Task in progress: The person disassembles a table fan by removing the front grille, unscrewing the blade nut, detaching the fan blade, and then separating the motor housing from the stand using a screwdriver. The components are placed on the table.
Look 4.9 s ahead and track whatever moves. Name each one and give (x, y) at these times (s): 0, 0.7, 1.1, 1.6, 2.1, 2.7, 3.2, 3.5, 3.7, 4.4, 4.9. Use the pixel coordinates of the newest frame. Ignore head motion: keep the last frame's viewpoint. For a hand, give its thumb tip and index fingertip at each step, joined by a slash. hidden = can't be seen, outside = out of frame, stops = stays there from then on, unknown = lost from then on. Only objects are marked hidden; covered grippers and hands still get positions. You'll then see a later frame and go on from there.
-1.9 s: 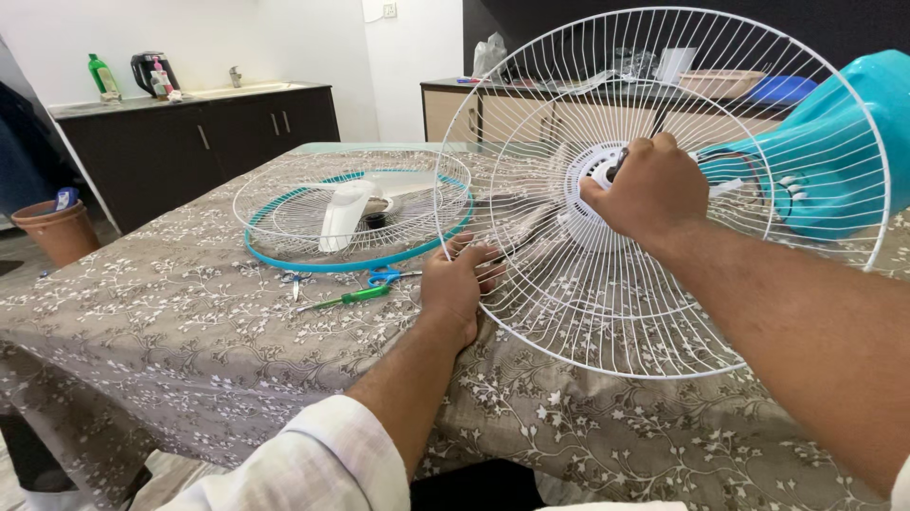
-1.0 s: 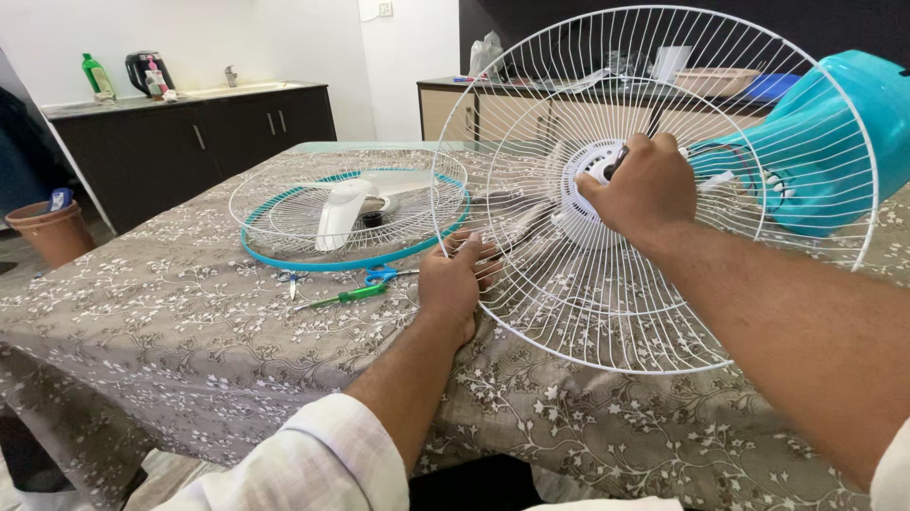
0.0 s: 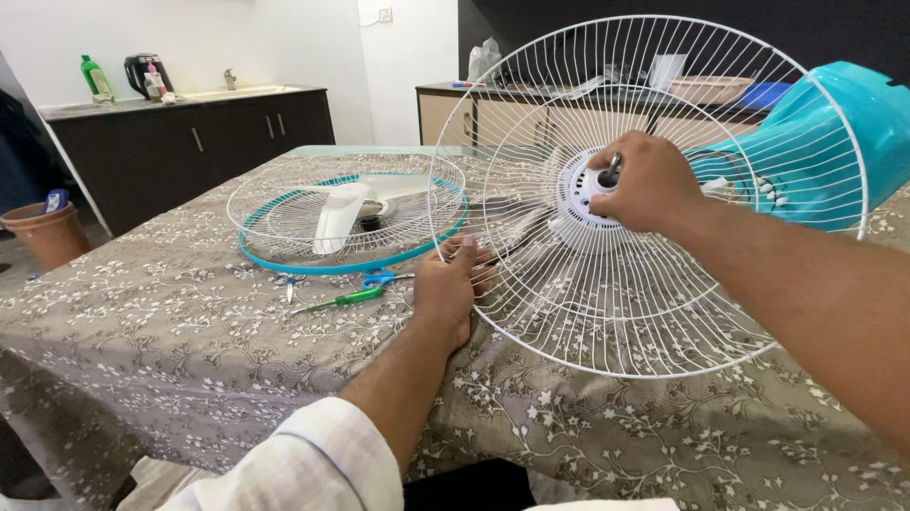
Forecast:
right hand: (596, 210)/(602, 174) (609, 186)/(607, 125) (581, 191)/(632, 180) (609, 206)/(601, 160) (597, 198)/(637, 162) (619, 202)/(608, 163) (590, 200)/(638, 175) (600, 208)/(616, 174) (624, 197)/(614, 157) (615, 203)/(615, 153) (589, 204)/(636, 174)

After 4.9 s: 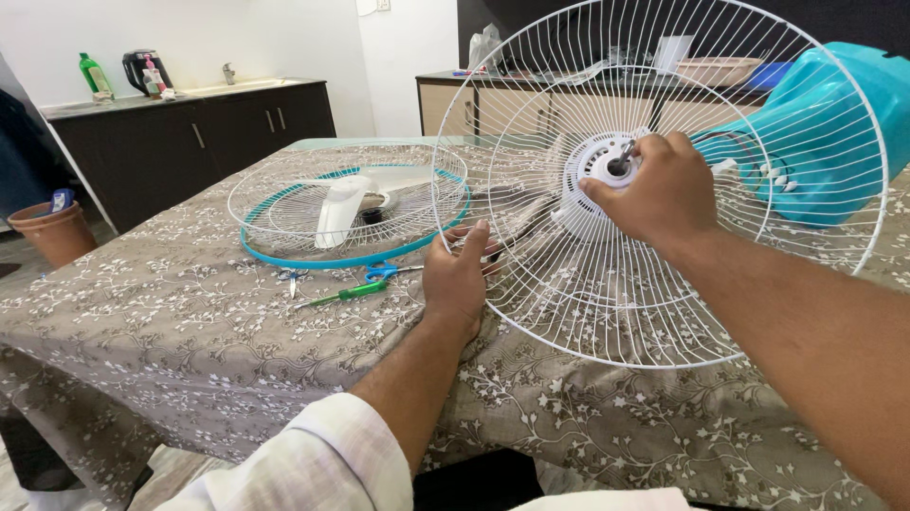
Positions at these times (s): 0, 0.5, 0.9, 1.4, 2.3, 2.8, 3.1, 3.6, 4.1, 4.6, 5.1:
right hand: (593, 190)/(641, 158) (628, 190)/(622, 131) (591, 191)/(643, 166) (630, 180)/(640, 127) (634, 172)/(635, 137) (590, 188)/(633, 156) (614, 196)/(619, 135) (592, 195)/(636, 165) (589, 195)/(635, 157) (613, 197)/(618, 142) (597, 198)/(634, 162)

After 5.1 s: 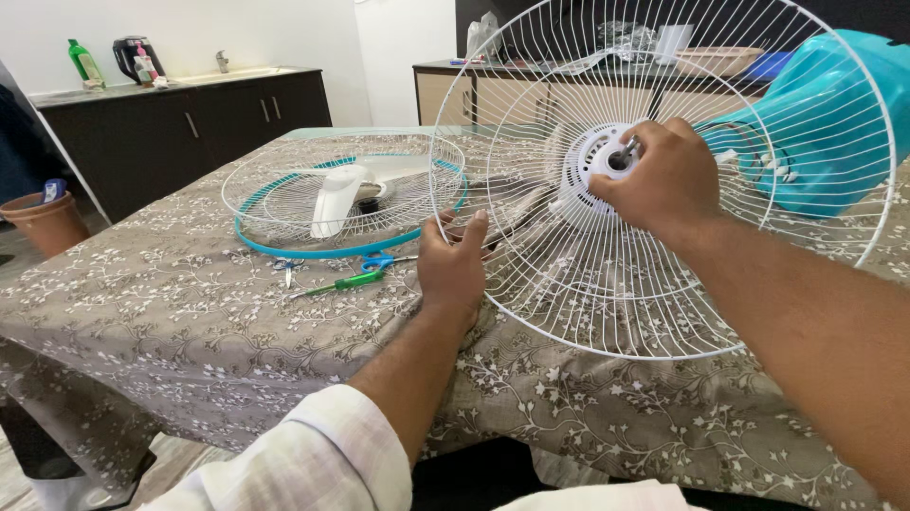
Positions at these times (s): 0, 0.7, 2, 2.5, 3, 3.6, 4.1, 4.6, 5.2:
left hand: (481, 217)/(457, 217) (485, 220)/(438, 207) (525, 212)/(471, 151) (625, 228)/(609, 122) (629, 223)/(603, 118) (652, 285)/(648, 185) (489, 230)/(434, 214) (493, 231)/(487, 227) (493, 228)/(487, 227)
right hand: (596, 188)/(634, 151) (598, 190)/(642, 144) (545, 303)/(610, 209) (544, 305)/(607, 212) (547, 306)/(610, 216) (552, 313)/(581, 224) (544, 305)/(606, 210) (561, 282)/(616, 205) (596, 183)/(645, 145)

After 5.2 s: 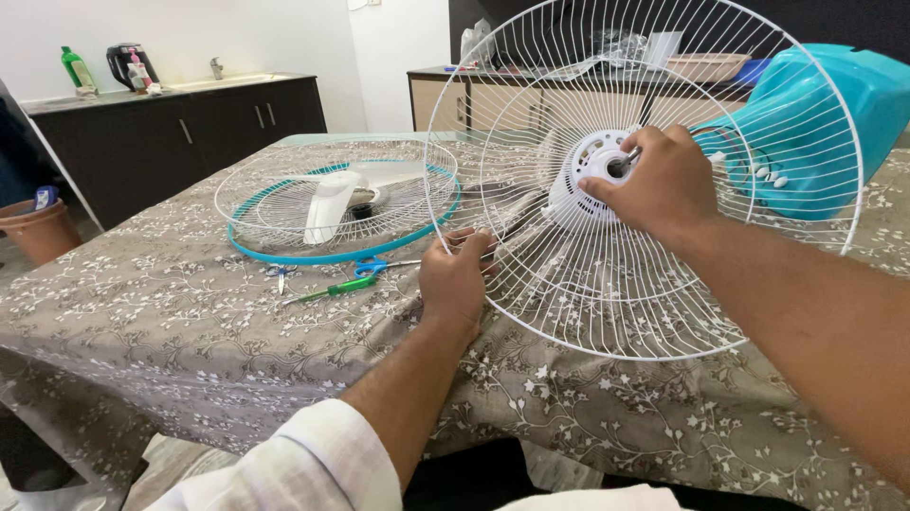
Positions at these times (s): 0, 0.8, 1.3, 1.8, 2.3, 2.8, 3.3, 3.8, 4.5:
left hand: (484, 234)/(478, 233) (484, 238)/(477, 234) (482, 237)/(476, 234) (485, 240)/(478, 238) (481, 243)/(476, 237) (477, 244)/(475, 236) (468, 247)/(471, 234) stops
right hand: (585, 189)/(633, 152) (595, 191)/(633, 151) (618, 188)/(619, 128) (600, 196)/(632, 161) (635, 188)/(614, 142) (598, 194)/(634, 159) (637, 190)/(615, 133) (601, 197)/(628, 160) (599, 184)/(638, 154)

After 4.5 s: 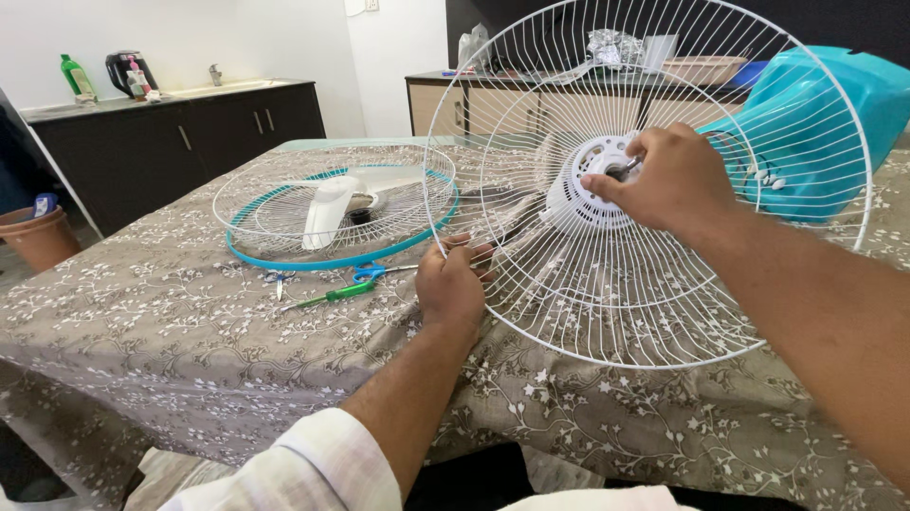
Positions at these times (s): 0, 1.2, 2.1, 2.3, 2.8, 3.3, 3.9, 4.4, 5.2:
white wire rear grille with hub ring: (637, 179) (637, 180) (635, 179) (637, 180) (634, 182) (638, 182) (686, 225) (697, 231) (531, 134)
white plastic lock nut: (619, 173) (617, 176) (702, 151) (723, 162) (677, 178) (678, 165) (714, 230) (733, 233) (785, 237)
left hand: (464, 250)/(471, 236) (461, 250)/(470, 236) (462, 250)/(469, 237) (461, 250)/(470, 237) (461, 251)/(469, 238) (462, 252)/(469, 238) (498, 265)/(505, 259) (509, 270)/(504, 269) (421, 236)/(430, 238)
right hand: (597, 185)/(636, 154) (611, 199)/(602, 155) (670, 153)/(686, 169) (697, 168)/(710, 166) (634, 176)/(649, 176) (640, 167)/(656, 168) (677, 230)/(694, 238) (689, 239)/(708, 249) (788, 133)/(762, 190)

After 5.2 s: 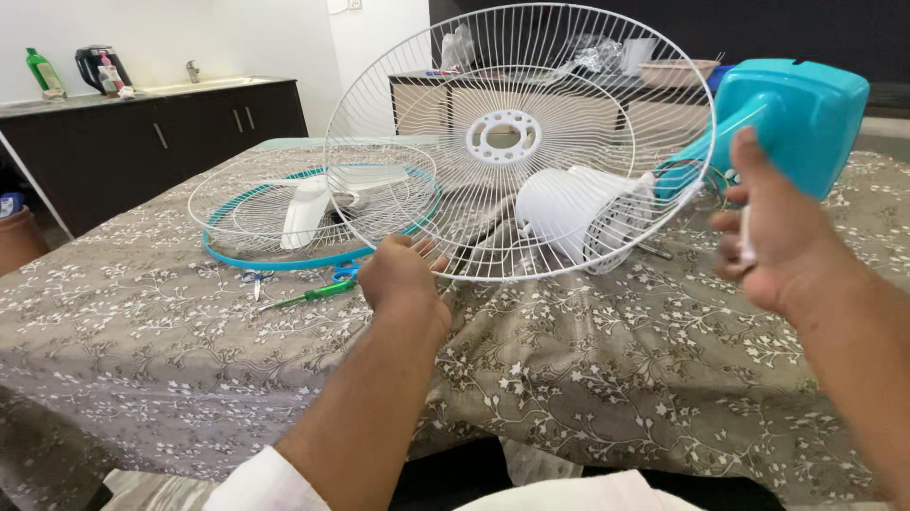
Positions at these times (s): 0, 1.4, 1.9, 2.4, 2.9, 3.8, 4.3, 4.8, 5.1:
white wire rear grille with hub ring: (509, 139) (544, 161) (539, 166) (542, 136) (441, 149) (306, 229) (314, 224) stops
white plastic lock nut: (746, 238) (650, 273) (645, 265) (611, 248) (503, 229) (423, 283) (446, 272) (442, 273) (414, 275)
white wire front grille with fan blade: (314, 200) (321, 200) (315, 185) (276, 151) (256, 109) (294, 191) (306, 196) stops
left hand: (402, 237)/(412, 240) (277, 215)/(274, 238) (267, 199)/(272, 217) (229, 167)/(228, 184) (201, 130)/(208, 141) (247, 198)/(254, 206) (266, 229)/(225, 265) (392, 257)/(367, 242) (417, 283)/(406, 260)
right hand: (747, 141)/(726, 194) (639, 233)/(626, 236) (631, 222)/(620, 228) (609, 193)/(602, 200) (490, 181)/(492, 189) (383, 259)/(382, 250) (435, 226)/(421, 252) (434, 247)/(429, 249) (415, 264)/(419, 256)

